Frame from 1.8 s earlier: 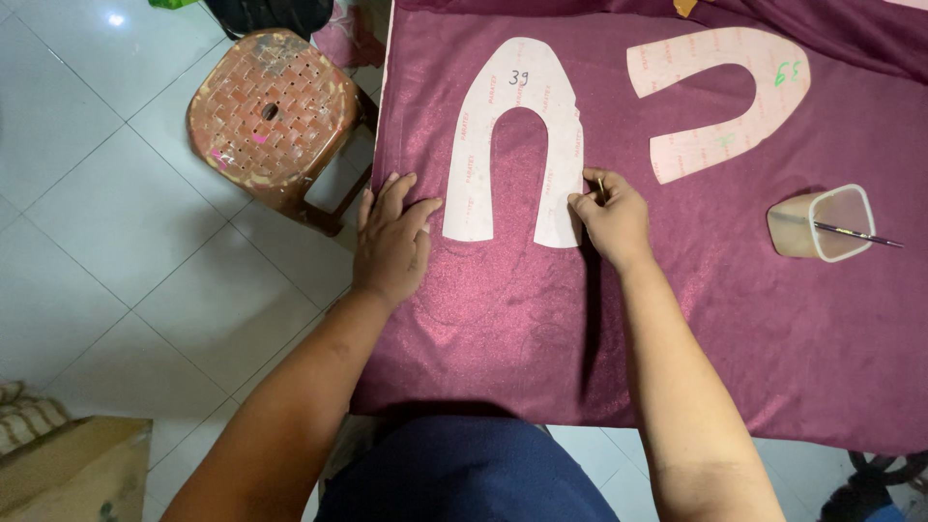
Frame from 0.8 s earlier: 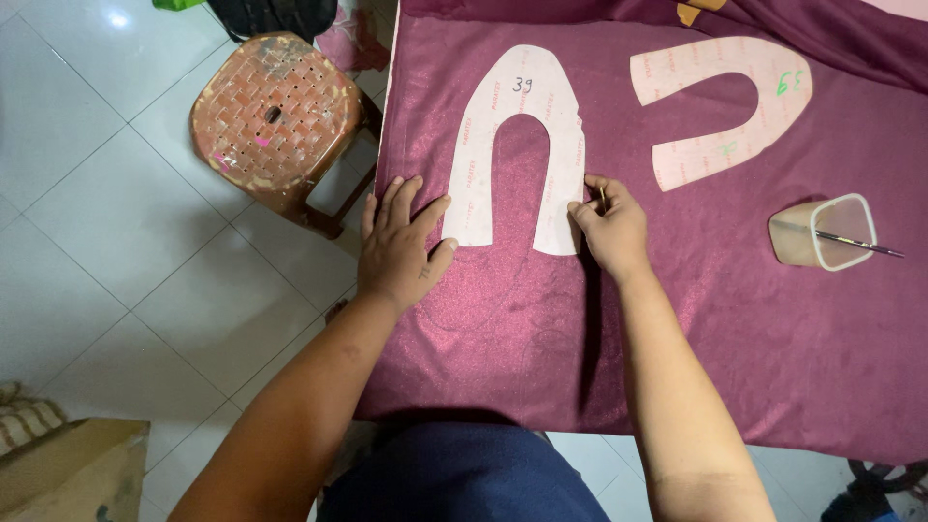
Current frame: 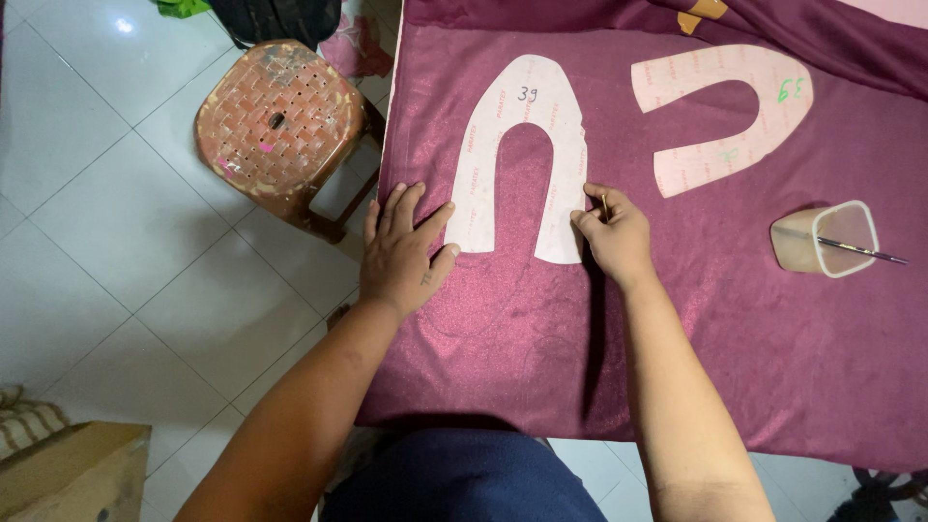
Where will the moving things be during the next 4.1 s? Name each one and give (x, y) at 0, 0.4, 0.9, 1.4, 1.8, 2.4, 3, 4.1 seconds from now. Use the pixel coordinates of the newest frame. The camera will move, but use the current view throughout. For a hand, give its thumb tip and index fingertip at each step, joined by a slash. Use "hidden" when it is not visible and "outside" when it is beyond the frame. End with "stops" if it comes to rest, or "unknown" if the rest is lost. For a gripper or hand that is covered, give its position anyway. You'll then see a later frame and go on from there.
white U-shaped shoe pattern with black 39: (526, 109) (522, 108) (516, 107) (489, 121) (465, 132) (472, 123) (501, 113) (538, 105)
thin gold marking pen: (605, 206) (602, 204) (594, 207) (570, 235) (548, 258) (565, 269) (584, 253) hidden
left hand: (454, 248)/(449, 205) (450, 249)/(445, 206) (441, 249)/(436, 209) (409, 268)/(402, 223) (378, 292)/(370, 245) (366, 311)/(361, 253) (402, 294)/(395, 240) (449, 268)/(441, 220)
right hand: (577, 215)/(587, 189) (574, 215)/(584, 189) (568, 218)/(579, 192) (538, 259)/(552, 210) (515, 283)/(532, 231) (526, 294)/(543, 239) (544, 286)/(570, 225) (572, 271)/(607, 196)

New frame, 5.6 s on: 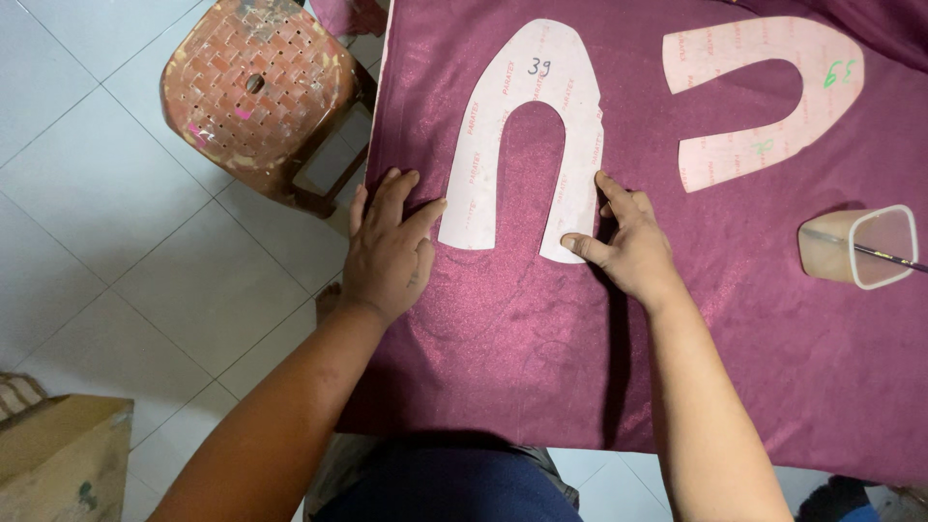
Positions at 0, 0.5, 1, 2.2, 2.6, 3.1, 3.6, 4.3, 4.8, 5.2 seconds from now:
white U-shaped shoe pattern with black 39: (538, 84) (541, 81) (541, 77) (527, 83) (530, 83) (528, 80) (552, 52) (542, 5) stops
thin gold marking pen: hidden hidden hidden (592, 216) (581, 214) hidden hidden (536, 162) (472, 199) (482, 187)
left hand: (426, 238)/(439, 203) (443, 244)/(441, 201) (439, 244)/(441, 205) (421, 250)/(425, 213) (408, 250)/(410, 212) (374, 242)/(376, 202) (467, 219)/(418, 172) (542, 224)/(502, 179) (567, 261)/(532, 224) (567, 264)/(533, 229)
right hand: (562, 247)/(601, 175) (562, 246)/(603, 174) (565, 250)/(604, 182) (557, 249)/(588, 187) (535, 256)/(577, 184) (506, 248)/(548, 177) (511, 236)/(553, 161) (544, 138)/(538, 147) (483, 188)/(480, 183) (499, 181)/(496, 171)

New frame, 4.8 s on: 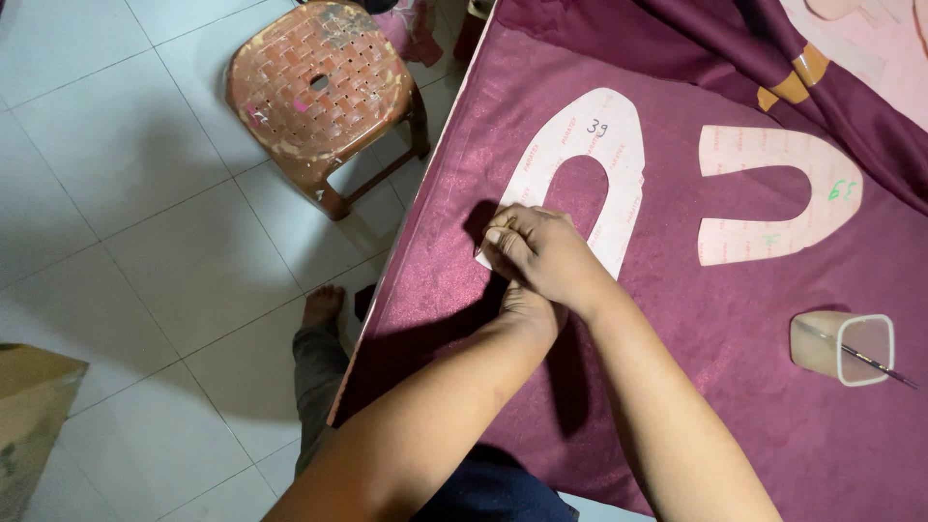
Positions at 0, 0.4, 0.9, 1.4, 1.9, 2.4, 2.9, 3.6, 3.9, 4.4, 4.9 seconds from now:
thin gold marking pen: (486, 244) (495, 235) (519, 180) (573, 113) (587, 111) (578, 117) (581, 122) (612, 157) (604, 190) (597, 198) (597, 177)
left hand: (551, 313)/(527, 275) (551, 315)/(527, 279) (562, 301)/(526, 219) (551, 306)/(533, 204) (496, 269)/(573, 199) (494, 245)/(562, 188) (485, 249)/(566, 188) (501, 277)/(566, 187) (514, 288)/(568, 184) (516, 275)/(566, 175) (516, 272)/(567, 172)
right hand: (497, 237)/(495, 232) (510, 234)/(510, 225) (532, 167)/(535, 165) (571, 113)/(576, 113) (589, 106)/(592, 110) (587, 110)/(590, 112) (597, 120)/(597, 120) (618, 151)/(613, 155) (614, 185)/(611, 187) (604, 202)/(604, 200) (606, 165)/(606, 171)

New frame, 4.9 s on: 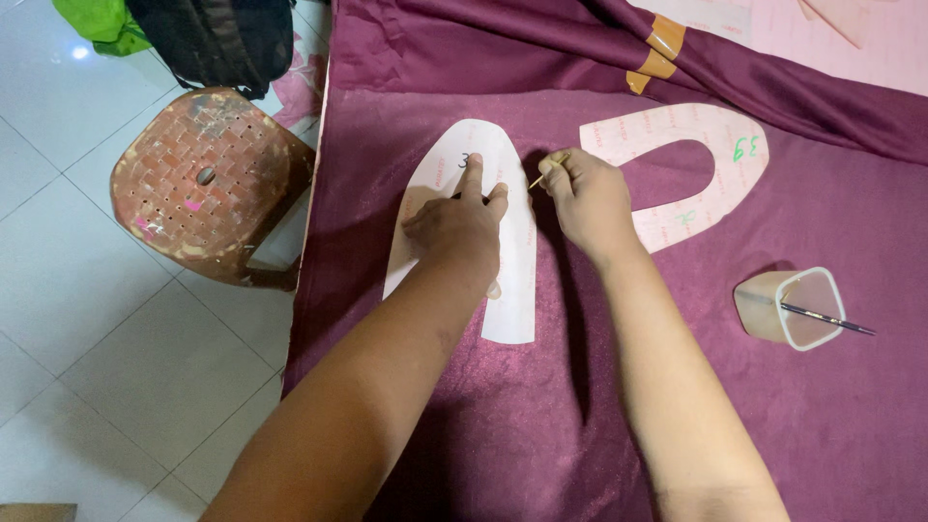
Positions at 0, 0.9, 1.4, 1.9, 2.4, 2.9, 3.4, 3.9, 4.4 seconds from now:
thin gold marking pen: (541, 178) (545, 246) (540, 228) (535, 228) (530, 287) (532, 307) (537, 327) (534, 326) (541, 328)
left hand: (481, 301)/(508, 182) (488, 298)/(504, 175) (481, 296)/(499, 174) (477, 289)/(488, 168) (486, 290)/(488, 164) (486, 289)/(491, 164) stops
right hand: (546, 164)/(548, 170) (552, 249)/(552, 247) (550, 229)/(549, 232) (539, 220)/(542, 225) (534, 286)/(538, 282) (537, 300)/(540, 300) (543, 329)/(543, 322) stops

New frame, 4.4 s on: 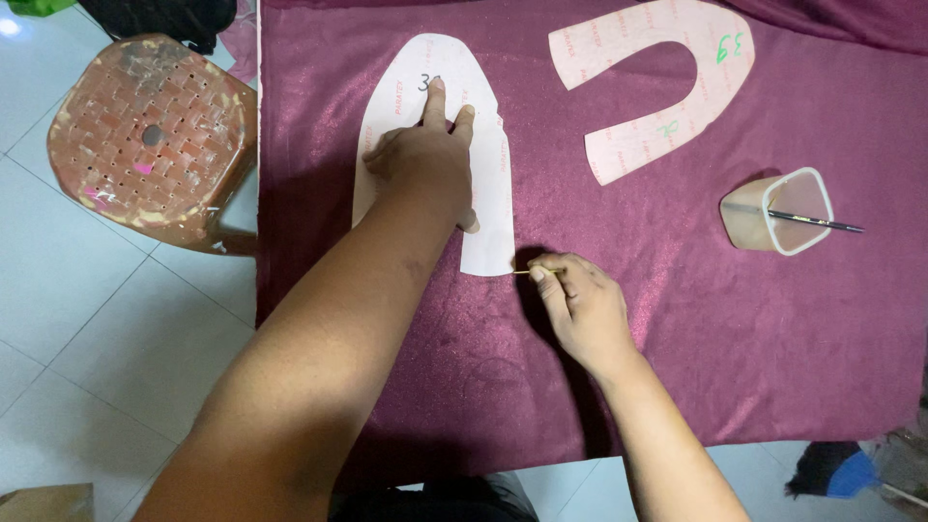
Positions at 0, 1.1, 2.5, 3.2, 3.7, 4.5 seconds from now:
thin gold marking pen: (531, 271) (482, 273) (506, 206) (504, 168) (516, 159) (495, 116)
left hand: (473, 239)/(471, 104) (470, 241)/(475, 105) (419, 160)/(423, 130) (409, 174)/(413, 138) (411, 171)/(417, 142) (407, 164)/(420, 132)
right hand: (536, 270)/(537, 267) (489, 274)/(494, 270) (500, 212)/(510, 214) (509, 159)/(517, 163) (523, 149)/(523, 152) (497, 106)/(500, 111)

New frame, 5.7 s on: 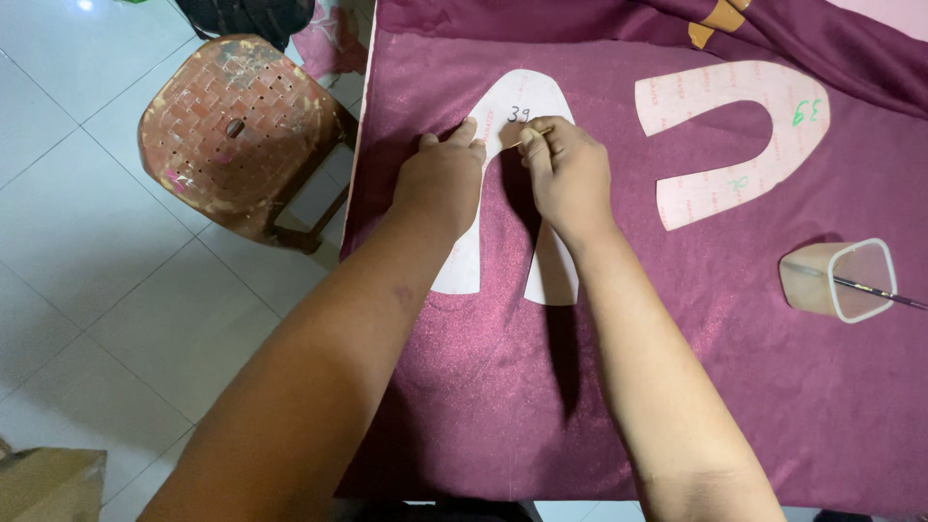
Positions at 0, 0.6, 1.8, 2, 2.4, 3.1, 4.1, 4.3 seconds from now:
thin gold marking pen: (523, 141) (493, 225) (491, 237) (492, 254) (496, 262) (469, 283) (458, 284) (453, 286)
left hand: (463, 168)/(477, 142) (454, 173)/(478, 135) (448, 244)/(480, 126) (451, 245)/(483, 125) (455, 246)/(487, 125) (456, 246)/(489, 125) (450, 246)/(492, 132) (446, 248)/(491, 133)
right hand: (529, 131)/(530, 135) (496, 224)/(493, 219) (497, 236)/(500, 233) (489, 254)/(495, 251) (501, 264)/(501, 257) (479, 293)/(481, 283) (465, 287)/(470, 279) (463, 289)/(466, 280)

